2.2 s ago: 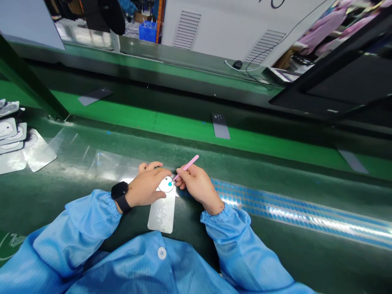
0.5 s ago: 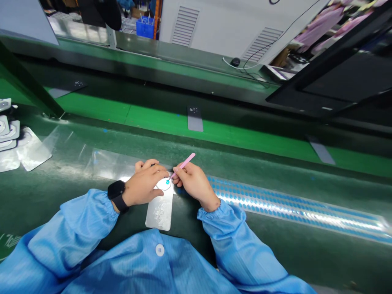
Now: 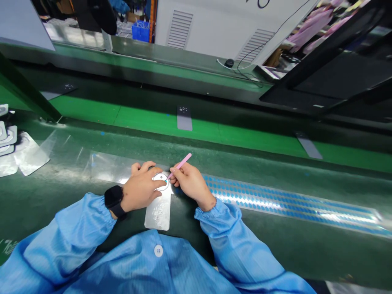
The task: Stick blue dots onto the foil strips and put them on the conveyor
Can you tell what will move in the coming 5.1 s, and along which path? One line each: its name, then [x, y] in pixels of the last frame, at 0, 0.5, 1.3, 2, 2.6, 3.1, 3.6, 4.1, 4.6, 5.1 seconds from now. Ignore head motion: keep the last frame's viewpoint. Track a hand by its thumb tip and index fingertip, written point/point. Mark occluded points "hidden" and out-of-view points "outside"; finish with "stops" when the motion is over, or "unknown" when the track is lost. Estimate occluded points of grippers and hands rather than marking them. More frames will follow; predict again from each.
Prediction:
pink tweezers: [180, 165] [167, 193] [166, 194] [208, 112] [214, 159] [200, 166] [191, 167] [194, 168] [177, 160] [177, 161]
silver foil panel: [159, 203] [159, 203] [159, 203] [186, 124] [180, 104] stops
silver foil panel: [184, 118] [184, 118] [184, 118] [184, 118] [169, 137] [155, 154] [157, 190] [159, 193] [156, 200] [156, 201]
blue dot sticker: [165, 182] [165, 182] [165, 183] [194, 114] hidden hidden hidden hidden hidden hidden
left hand: [158, 192]/[164, 188] [159, 191]/[162, 181] [158, 190]/[159, 179] [144, 125]/[144, 119] [162, 116]/[157, 112] [137, 154]/[141, 149] [141, 186]/[140, 183] [157, 200]/[160, 177] stops
right hand: [169, 168]/[171, 172] [173, 192]/[166, 188] [167, 192]/[162, 185] [197, 120]/[197, 113] [203, 158]/[200, 159] [193, 162]/[188, 171] [177, 169]/[182, 172] [181, 169]/[185, 176] [165, 164]/[169, 170] [166, 166]/[169, 172]

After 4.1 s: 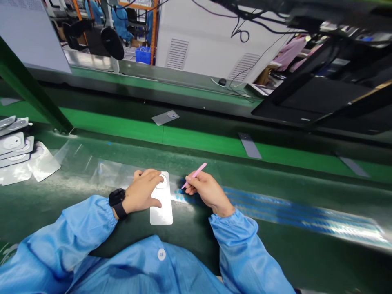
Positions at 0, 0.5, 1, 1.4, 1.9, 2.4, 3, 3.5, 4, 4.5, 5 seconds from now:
pink tweezers: [194, 176] [178, 169] [178, 170] [177, 170] [177, 170] [177, 170] [173, 190] [167, 199] [190, 180] [205, 172] [208, 172]
silver foil panel: [161, 199] [159, 207] [158, 207] [158, 207] [158, 206] [159, 206] [159, 206] [160, 205] [164, 194] [112, 116] [112, 116]
silver foil panel: [250, 145] [250, 145] [250, 145] [250, 145] [250, 145] [250, 145] [250, 145] [250, 145] [250, 145] [250, 145] [199, 123]
blue dot sticker: hidden [166, 187] [166, 188] [166, 188] [166, 187] [166, 187] [166, 187] [166, 189] [159, 177] hidden hidden
left hand: [159, 208]/[162, 185] [160, 209]/[162, 185] [160, 210]/[163, 186] [158, 210]/[162, 187] [158, 209]/[163, 188] [157, 206]/[164, 191] [158, 206]/[163, 187] [158, 207]/[161, 189] [152, 183]/[157, 174] [178, 122]/[175, 118] [194, 134]/[191, 130]
right hand: [182, 177]/[185, 184] [167, 172]/[170, 178] [168, 174]/[170, 180] [167, 174]/[169, 180] [168, 175]/[170, 179] [168, 175]/[169, 178] [176, 190]/[169, 189] [168, 198]/[164, 191] [177, 184]/[176, 176] [193, 173]/[191, 169] [197, 172]/[195, 170]

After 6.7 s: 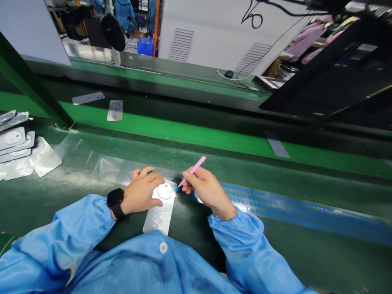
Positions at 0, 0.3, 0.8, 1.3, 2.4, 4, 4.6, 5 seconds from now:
pink tweezers: [192, 171] [184, 174] [183, 173] [182, 174] [168, 205] [181, 152] [201, 161] [185, 169]
silver foil panel: [160, 209] [160, 209] [160, 210] [159, 209] [161, 211] [141, 120] stops
long clear sheet of blue dots: [257, 203] [257, 203] [257, 203] [257, 203] [257, 203] [257, 203] [257, 203] [226, 191]
left hand: [161, 205]/[164, 186] [161, 206]/[165, 187] [161, 205]/[165, 187] [159, 204]/[166, 192] [160, 202]/[163, 187] [60, 158]/[36, 152] [49, 155]/[40, 150] [68, 161]/[55, 146]
right hand: [180, 173]/[183, 181] [174, 177]/[175, 183] [174, 177]/[175, 182] [173, 178]/[175, 182] [173, 202]/[168, 195] [170, 156]/[170, 154] [189, 164]/[188, 162] [179, 176]/[182, 163]

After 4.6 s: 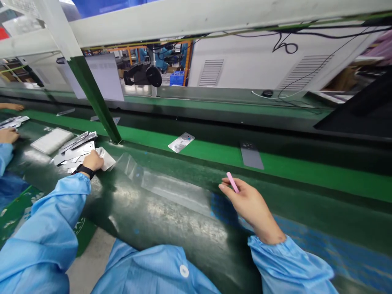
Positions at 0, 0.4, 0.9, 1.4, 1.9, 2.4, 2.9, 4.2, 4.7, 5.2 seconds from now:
pink tweezers: [233, 183] [216, 190] [222, 191] [151, 157] [101, 132] hidden hidden [92, 124] [84, 106] [124, 118]
stack of silver foil panels: [77, 149] [77, 149] [77, 149] [88, 150] [102, 149] [111, 152] [109, 151] [101, 149] [88, 134] [116, 135]
long clear sheet of blue dots: [291, 234] [272, 224] [266, 224] [222, 203] stops
left hand: [103, 160]/[98, 156] [114, 167]/[107, 155] [98, 185]/[103, 179] [73, 154]/[67, 152] [87, 155]/[74, 152] [94, 156]/[87, 151] [95, 157]/[87, 151] [76, 150]/[62, 147] [51, 138]/[25, 130] [87, 138]/[76, 128]
right hand: [219, 184]/[219, 182] [208, 197]/[212, 184] [211, 197]/[216, 185] unknown

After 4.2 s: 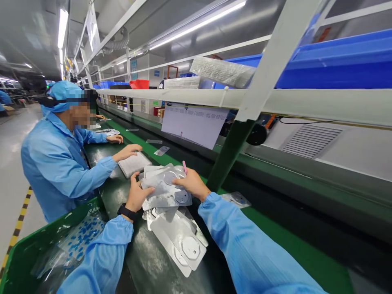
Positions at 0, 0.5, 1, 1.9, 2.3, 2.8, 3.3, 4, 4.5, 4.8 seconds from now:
pink tweezers: [185, 168] [219, 163] [263, 197] [245, 229] [244, 243] [239, 265] [259, 224] [229, 200] [378, 243] hidden
stack of silver foil panels: [165, 187] [174, 176] [207, 193] [213, 223] [217, 228] [216, 231] [225, 240] [159, 201] [227, 246] [238, 264]
left hand: [155, 187]/[140, 173] [159, 180]/[140, 159] [188, 192]/[179, 172] [198, 221]/[203, 203] [198, 227]/[205, 215] [200, 234]/[209, 221] [205, 233]/[210, 232] [167, 220]/[151, 205] [228, 260]/[218, 251] unknown
right hand: [172, 182]/[174, 177] [189, 178]/[195, 168] [223, 202]/[230, 191] [228, 237]/[227, 215] [233, 241]/[228, 208] [240, 259]/[228, 231] [248, 231]/[248, 215] [228, 207]/[234, 207] [372, 264]/[350, 256] unknown

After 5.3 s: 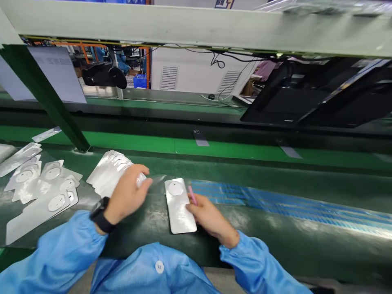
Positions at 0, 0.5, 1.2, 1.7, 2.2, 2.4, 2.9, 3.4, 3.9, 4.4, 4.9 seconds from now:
pink tweezers: [193, 196] [209, 171] [209, 175] [210, 172] [191, 179] [192, 179] [192, 179] [191, 179] [192, 177] [192, 172] [177, 135]
silver foil panel: [180, 206] [178, 207] [177, 205] [176, 208] [176, 211] [176, 210] [176, 212] [175, 212] [175, 213] [176, 211] [176, 209]
blue dot sticker: hidden hidden hidden [197, 185] [179, 195] [180, 195] [179, 194] [180, 194] [180, 193] [175, 189] hidden
left hand: [145, 179]/[145, 175] [169, 209]/[175, 196] [172, 212]/[177, 197] [173, 213]/[177, 193] [175, 215]/[177, 195] [175, 214]/[178, 195] [175, 213]/[178, 195] [175, 213]/[178, 195] [175, 213]/[178, 195] [178, 194]/[177, 188] [134, 149]/[137, 151]
right hand: [187, 208]/[178, 202] [205, 171]/[201, 176] [198, 176]/[200, 181] [200, 173]/[202, 180] [181, 181]/[184, 188] [181, 180]/[184, 188] [181, 181]/[184, 188] [181, 180]/[184, 187] [182, 179]/[185, 187] [181, 173]/[183, 180] [172, 138]/[170, 144]

